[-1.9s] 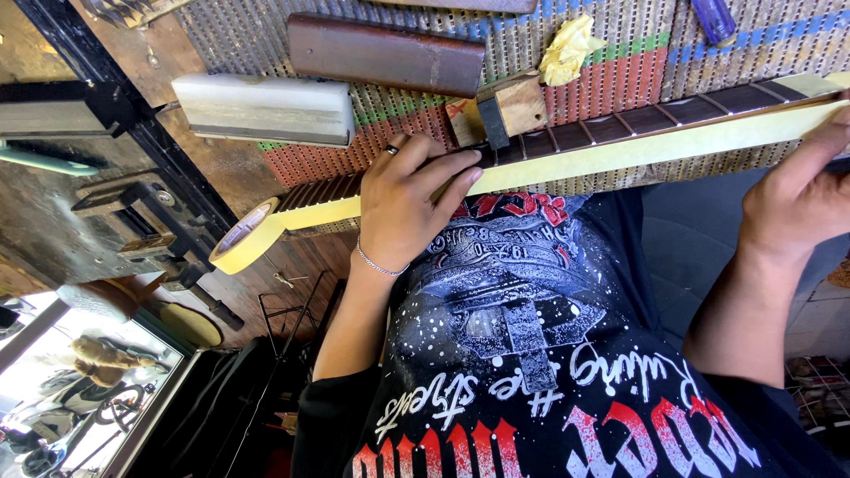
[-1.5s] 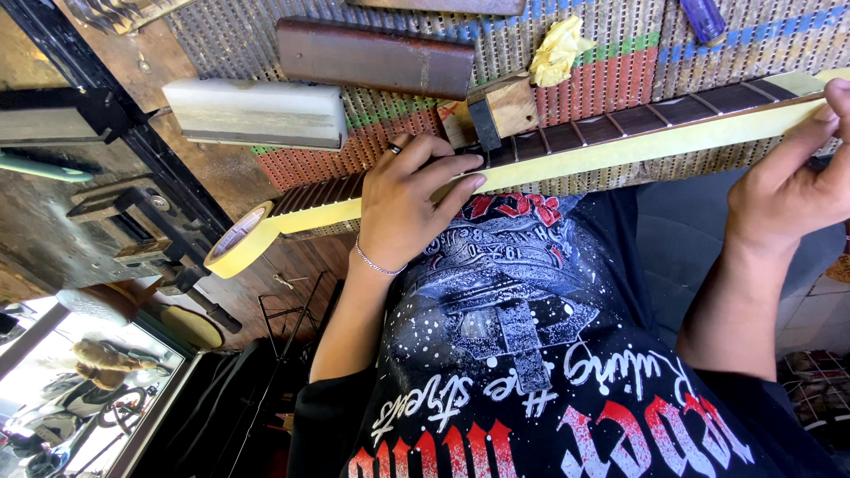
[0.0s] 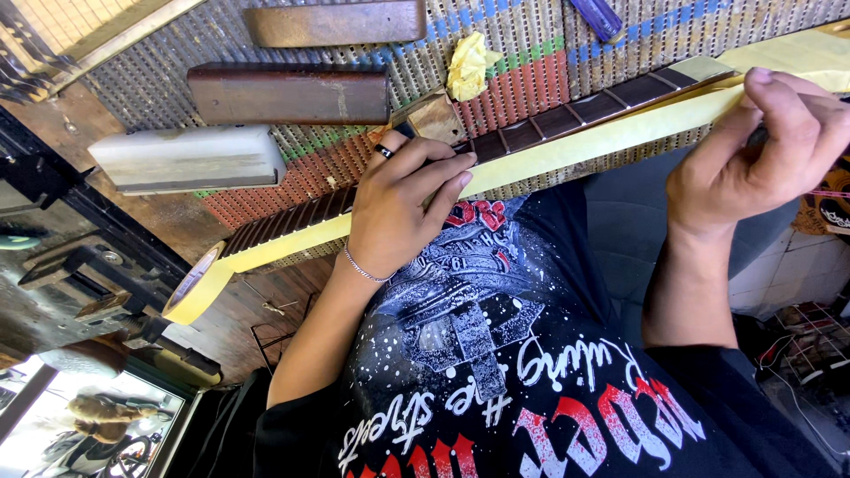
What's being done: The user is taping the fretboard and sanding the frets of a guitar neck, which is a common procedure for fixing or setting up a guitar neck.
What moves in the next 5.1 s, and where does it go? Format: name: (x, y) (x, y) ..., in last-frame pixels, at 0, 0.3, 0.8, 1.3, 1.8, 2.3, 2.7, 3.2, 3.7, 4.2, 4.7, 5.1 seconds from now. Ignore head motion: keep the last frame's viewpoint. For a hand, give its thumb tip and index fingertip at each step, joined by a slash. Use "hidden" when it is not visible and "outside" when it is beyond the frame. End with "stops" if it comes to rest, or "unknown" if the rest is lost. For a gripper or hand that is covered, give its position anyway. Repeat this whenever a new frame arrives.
left hand: (466, 176)/(473, 159) (463, 177)/(470, 158) (471, 169)/(470, 160) (491, 162)/(481, 158) (494, 162)/(481, 155) (500, 163)/(487, 147) (504, 158)/(490, 147) (530, 150)/(523, 136) (547, 144)/(535, 140) (565, 133)/(551, 127) (595, 127)/(575, 125) (620, 123)/(580, 122)
right hand: (767, 98)/(755, 76) (785, 106)/(782, 89) (747, 81)/(734, 60) (741, 87)/(727, 62) (738, 91)/(719, 70) (739, 100)/(714, 73) (742, 92)/(716, 71) (739, 88)/(710, 71) (738, 87)/(708, 73) (740, 91)/(710, 74) stops

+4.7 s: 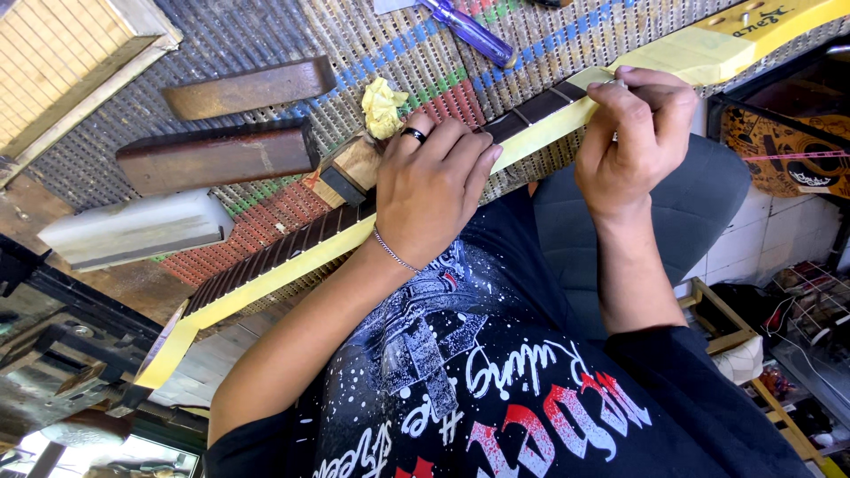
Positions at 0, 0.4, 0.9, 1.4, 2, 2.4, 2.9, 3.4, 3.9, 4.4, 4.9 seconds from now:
guitar neck: (454, 159) (455, 159) (456, 158) (460, 158) (461, 160) (467, 156) (469, 147) (470, 142) (472, 143) (472, 145) (463, 152)
left hand: (500, 146)/(486, 145) (523, 138)/(490, 141) (526, 129)/(492, 137) (536, 122)/(500, 120) (531, 128)/(512, 122) (511, 145)/(483, 104) (518, 149)/(479, 101) (513, 146)/(473, 105) (512, 147)/(467, 93) (512, 149)/(465, 129) (489, 164)/(443, 116)
right hand: (627, 89)/(600, 83) (625, 88)/(601, 83) (631, 80)/(619, 81) (569, 141)/(569, 113) (594, 124)/(593, 80) (611, 111)/(615, 61) (571, 125)/(618, 73) (548, 142)/(586, 98) (525, 148)/(551, 107) (621, 86)/(608, 69) (515, 112)/(514, 58)

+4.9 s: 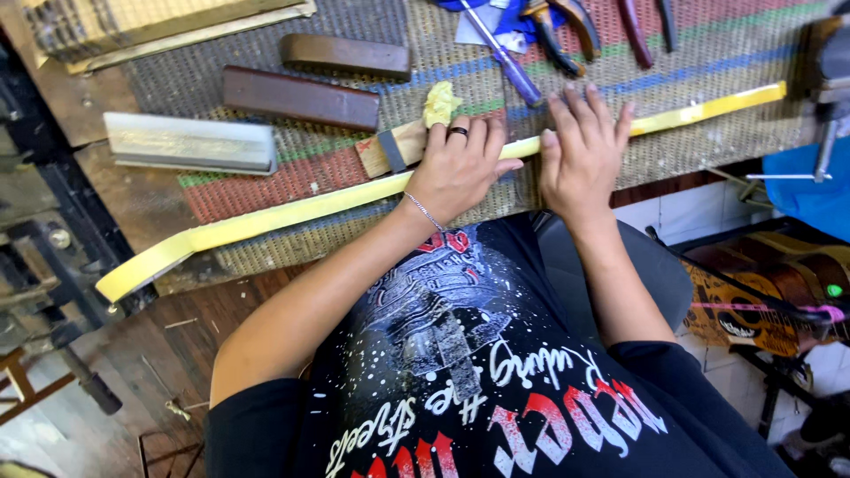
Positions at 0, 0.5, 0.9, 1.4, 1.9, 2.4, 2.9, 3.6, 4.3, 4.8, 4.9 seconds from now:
guitar neck: (498, 157) (495, 158) (491, 156) (493, 158) (500, 153) (499, 157) (488, 160) (471, 161) (444, 171) stops
roll of yellow masking tape: (143, 267) (143, 267) (143, 267) (143, 267) (143, 267) (143, 267) (143, 267) (150, 270) (138, 274) (132, 276) (126, 283)
thin metal blade: hidden hidden hidden hidden outside outside outside outside (199, 218) (151, 256) (153, 254)
left hand: (520, 164)/(492, 122) (421, 175)/(388, 132) (336, 203)/(311, 160) (309, 204)/(271, 166) (280, 221)/(247, 192) (266, 232)/(270, 207) (221, 261)/(219, 244) (185, 263)/(154, 265) (167, 268)/(181, 260) (170, 277)/(189, 277) (162, 281)/(182, 280)
right hand: (545, 133)/(548, 100) (547, 141)/(544, 114) (548, 144)/(545, 117) (548, 147)/(546, 121) (551, 111)/(547, 100) (605, 49)/(606, 35) (584, 64)/(586, 41) outside (214, 170)/(217, 171) (143, 220)/(160, 220) (144, 217)/(161, 220)

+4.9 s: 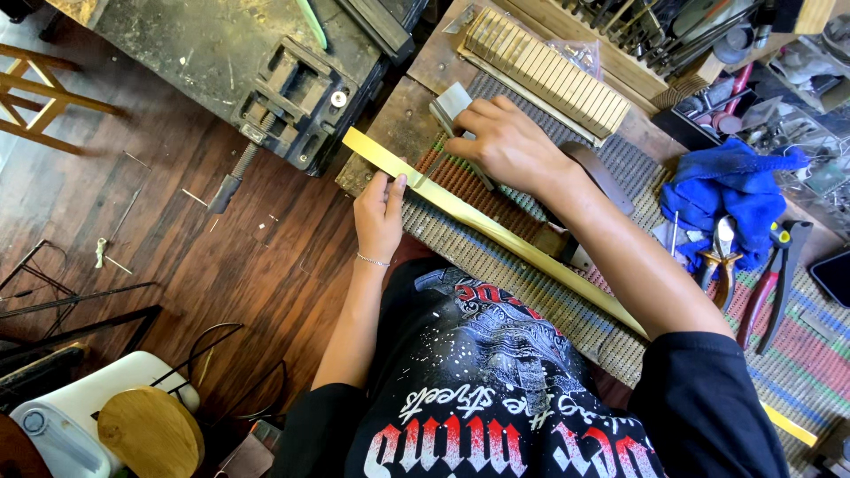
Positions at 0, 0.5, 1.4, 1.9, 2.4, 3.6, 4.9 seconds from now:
guitar neck: (584, 285) (586, 286) (585, 288) (584, 289) (588, 287) (597, 303) (597, 303)
roll of yellow masking tape: (376, 155) (376, 152) (378, 152) (380, 150) (365, 151) (411, 142) (636, 263)
thin metal blade: (433, 161) (428, 166) (420, 171) (419, 170) (436, 161) outside outside
left hand: (404, 176)/(403, 186) (401, 177)/(402, 180) (401, 176)/(402, 181) (401, 174)/(402, 180) (378, 166)/(385, 157) (425, 170)/(410, 149) (593, 306)/(604, 297)
right hand: (456, 141)/(455, 150) (454, 144)/(452, 154) (439, 156)/(440, 160) (436, 154)/(436, 159) (452, 164)/(450, 160) (807, 318)/(819, 315) (633, 299)/(635, 267)

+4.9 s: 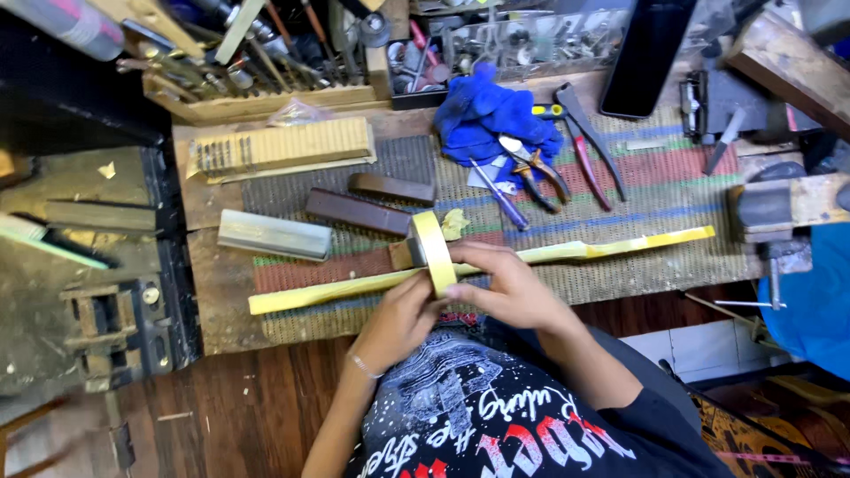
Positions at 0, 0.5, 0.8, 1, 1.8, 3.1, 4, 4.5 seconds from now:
guitar neck: (491, 264) (475, 264) (469, 262) (470, 266) (481, 269) (409, 304) (380, 313) (378, 319)
roll of yellow masking tape: (432, 255) hidden hidden hidden (652, 171) stops
left hand: (442, 304)/(445, 290) (246, 321)/(231, 305) (258, 317)/(240, 302) (257, 321)/(249, 309) (239, 333)/(246, 322) (140, 384)/(164, 332) (120, 428)/(157, 379) (115, 448)/(151, 386)

